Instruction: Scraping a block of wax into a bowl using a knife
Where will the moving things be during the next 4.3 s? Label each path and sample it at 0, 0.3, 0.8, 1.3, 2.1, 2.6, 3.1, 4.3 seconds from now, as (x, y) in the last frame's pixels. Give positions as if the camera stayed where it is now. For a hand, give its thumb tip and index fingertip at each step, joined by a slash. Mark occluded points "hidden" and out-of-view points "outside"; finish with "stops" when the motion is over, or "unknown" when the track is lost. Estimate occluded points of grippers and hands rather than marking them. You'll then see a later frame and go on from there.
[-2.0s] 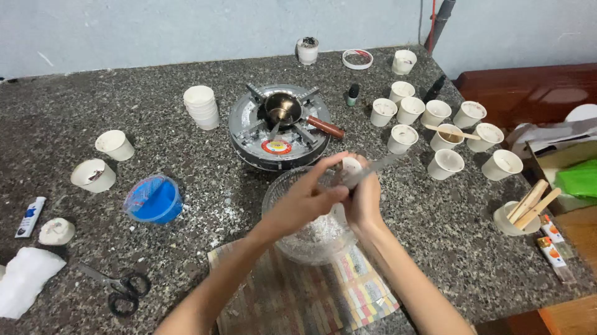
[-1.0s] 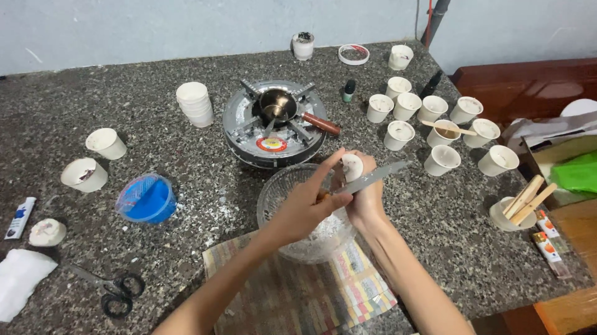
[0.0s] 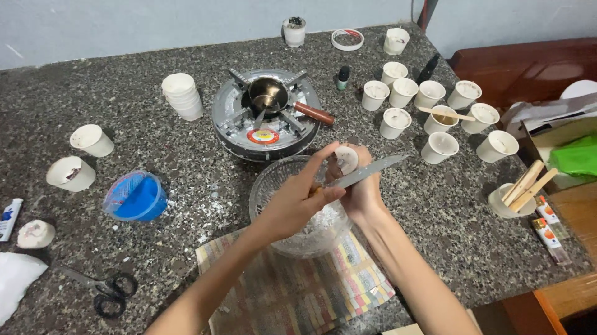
left hand: (341, 191)/(337, 146) (342, 188)/(337, 147) (343, 185)/(335, 149) (341, 182)/(337, 153) (342, 178)/(341, 140) (340, 181)/(337, 145) (344, 182)/(339, 147) (350, 185)/(343, 148)
right hand: (346, 147)/(340, 159) (346, 148)/(339, 160) (343, 146)/(325, 158) (353, 147)/(340, 161) (355, 140)/(338, 149) (347, 137)/(328, 153) (351, 140)/(329, 153) (371, 133)/(339, 153)

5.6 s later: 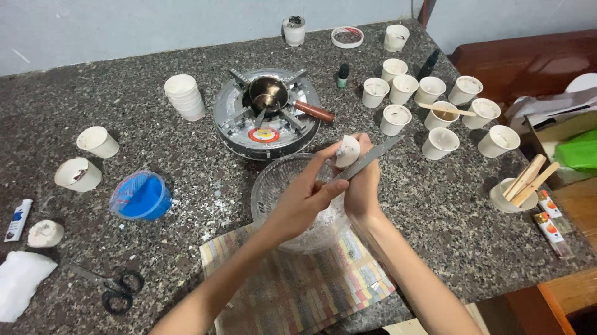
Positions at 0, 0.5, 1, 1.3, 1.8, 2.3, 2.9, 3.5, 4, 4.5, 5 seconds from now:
knife with yellow handle: (347, 174) (347, 174) (344, 172) (341, 169) (343, 168) (322, 153) (341, 171) (343, 176) stops
white wax block: (347, 152) (348, 153) (345, 152) (339, 153) (341, 152) (331, 163) (344, 153) (342, 156) stops
left hand: (346, 181)/(343, 145) (345, 183)/(342, 147) (341, 179)/(340, 153) (339, 173)/(340, 155) (342, 173)/(340, 158) (320, 161)/(324, 161) (340, 179)/(332, 138) (344, 185)/(336, 144) (342, 182)/(332, 147) (342, 182)/(333, 142) (344, 179)/(336, 143)
right hand: (365, 133)/(342, 145) (364, 136)/(343, 149) (365, 139)/(346, 148) (362, 141)/(341, 149) (362, 138)/(340, 149) (350, 144)/(330, 157) (355, 131)/(335, 144) (351, 134)/(336, 148) (354, 135)/(333, 148) (355, 134)/(335, 146) (355, 137)/(339, 148)

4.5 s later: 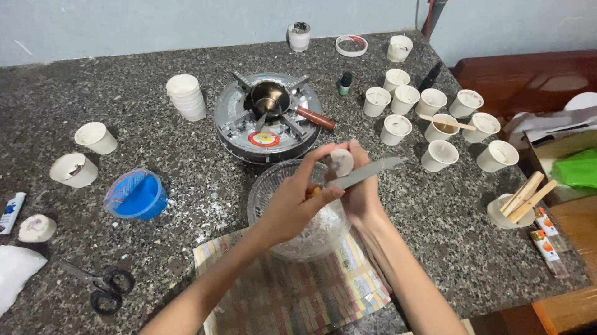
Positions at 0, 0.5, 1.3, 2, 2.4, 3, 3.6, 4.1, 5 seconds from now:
knife with yellow handle: (340, 183) (343, 182) (344, 180) (332, 170) (341, 178) (342, 179) (342, 182) (329, 166) (339, 177)
white wax block: (341, 162) (339, 164) (342, 163) (332, 163) (340, 161) (344, 160) (339, 165) (325, 170) (338, 164)
left hand: (340, 190)/(333, 149) (342, 187)/(336, 150) (339, 189)/(336, 146) (329, 175)/(334, 151) (339, 183)/(336, 148) (341, 184)/(337, 145) (341, 187)/(337, 148) (332, 173)/(337, 152) (342, 179)/(343, 144)
right hand: (355, 142)/(335, 153) (354, 145)/(338, 155) (360, 142)/(343, 144) (357, 152)/(347, 147) (368, 142)/(349, 143) (357, 140)/(335, 150) (351, 146)/(322, 157) (341, 152)/(311, 159) (343, 155)/(334, 161)

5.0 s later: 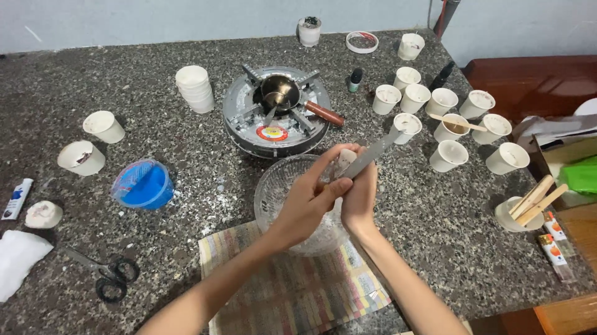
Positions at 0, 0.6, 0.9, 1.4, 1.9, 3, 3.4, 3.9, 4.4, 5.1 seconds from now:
knife with yellow handle: (349, 173) (347, 172) (348, 173) (343, 173) (340, 166) (310, 194) (289, 195) (259, 184) (241, 188) (228, 193)
white wax block: (346, 161) (343, 161) (343, 162) (341, 161) (346, 164) (367, 148) (368, 148) (350, 149) (336, 183) (317, 192)
left hand: (352, 175)/(353, 140) (347, 177)/(348, 144) (349, 177)/(349, 144) (346, 177)/(346, 146) (345, 167)/(344, 141) (313, 199)/(311, 200) (302, 206)/(314, 181) (272, 198)/(276, 180) (258, 196)/(260, 195) (249, 202)/(249, 198)
right hand: (351, 152)/(342, 157) (354, 148)/(342, 161) (350, 151)/(340, 161) (350, 149)/(338, 162) (353, 142)/(341, 168) (376, 127)/(358, 149) (378, 126)/(359, 148) (368, 124)/(340, 149) (324, 185)/(327, 182) (312, 199)/(312, 191)

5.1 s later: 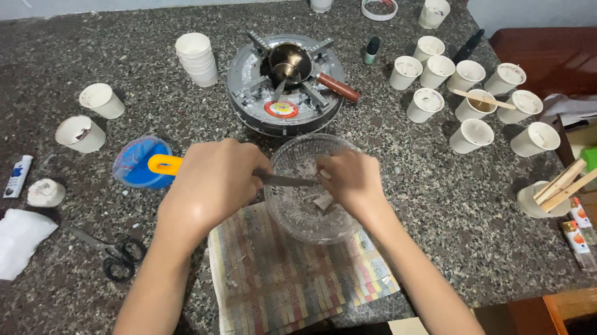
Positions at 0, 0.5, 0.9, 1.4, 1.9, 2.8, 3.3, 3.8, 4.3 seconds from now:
knife with yellow handle: (237, 174) (228, 166) (285, 136) (309, 150) (316, 173) (30, 116) (116, 104) (296, 147) (319, 152)
white wax block: (328, 173) (341, 160) (354, 149) (344, 165) (337, 170) (332, 170) (325, 150) (334, 140) (339, 137)
left hand: (259, 184)/(258, 179) (247, 170)/(257, 156) (300, 139)/(303, 145) (318, 153)/(318, 140) (325, 177)/(334, 161) (52, 121)/(48, 118) (148, 89)/(155, 90) (328, 136)/(334, 146) (331, 143)/(340, 113)
right hand: (324, 180)/(323, 172) (323, 169)/(320, 168) (326, 149)/(327, 157) (333, 150)/(331, 158) (327, 144)/(325, 156) (345, 152)/(332, 146) (337, 138)/(325, 136) (345, 128)/(327, 136) (348, 132)/(328, 145)

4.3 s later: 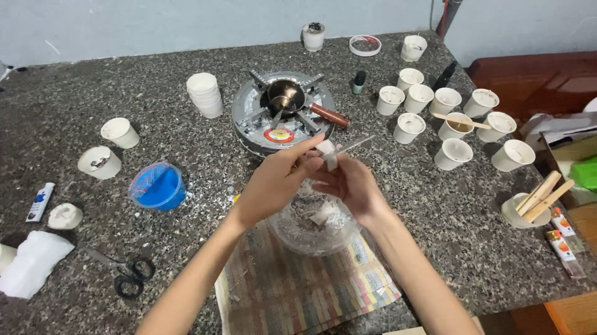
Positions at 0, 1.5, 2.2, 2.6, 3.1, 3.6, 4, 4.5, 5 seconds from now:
knife with yellow handle: (308, 167) (324, 179) (322, 172) (324, 166) (326, 165) (322, 168) (321, 168) (330, 175) (324, 173)
white wax block: (327, 154) (345, 154) (340, 154) (341, 155) (341, 159) (341, 167) (340, 169) (348, 153) (343, 157)
left hand: (317, 158)/(325, 132) (340, 182)/(340, 136) (336, 173)/(337, 138) (337, 167)/(342, 142) (333, 167)/(338, 142) (334, 166)/(335, 151) (332, 165)/(329, 157) (345, 180)/(344, 136) (338, 169)/(338, 150)
right hand: (335, 150)/(317, 161) (348, 135)/(344, 171) (347, 142)/(344, 177) (341, 154)/(340, 174) (346, 140)/(341, 173) (343, 152)/(346, 178) (340, 154)/(345, 176) (355, 131)/(348, 167) (356, 145)/(350, 174)

